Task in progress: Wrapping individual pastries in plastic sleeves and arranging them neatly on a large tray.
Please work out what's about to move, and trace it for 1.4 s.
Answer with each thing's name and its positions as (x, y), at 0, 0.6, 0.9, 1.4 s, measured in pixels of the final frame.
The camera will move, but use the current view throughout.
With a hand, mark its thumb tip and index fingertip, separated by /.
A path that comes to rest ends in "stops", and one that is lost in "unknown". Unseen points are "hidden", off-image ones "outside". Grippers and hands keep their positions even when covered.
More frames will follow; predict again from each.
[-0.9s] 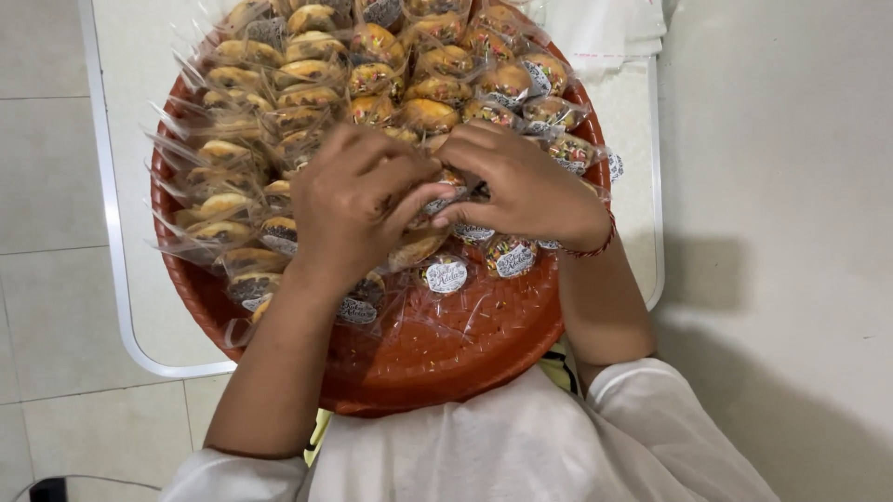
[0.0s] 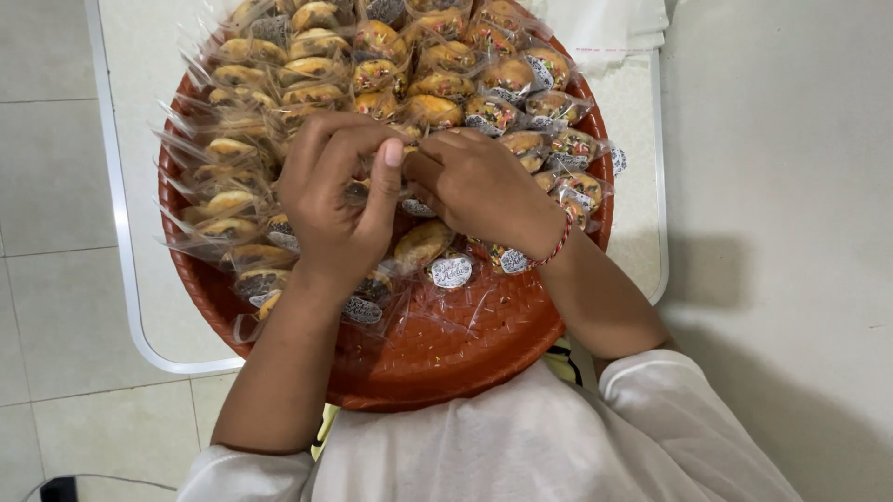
left hand: (394, 143)/(395, 138) (338, 129)/(354, 155) (267, 141)/(342, 128) (210, 189)/(295, 169)
right hand: (410, 184)/(416, 176) (511, 54)/(503, 43) (453, 113)/(449, 104) (369, 222)/(377, 225)

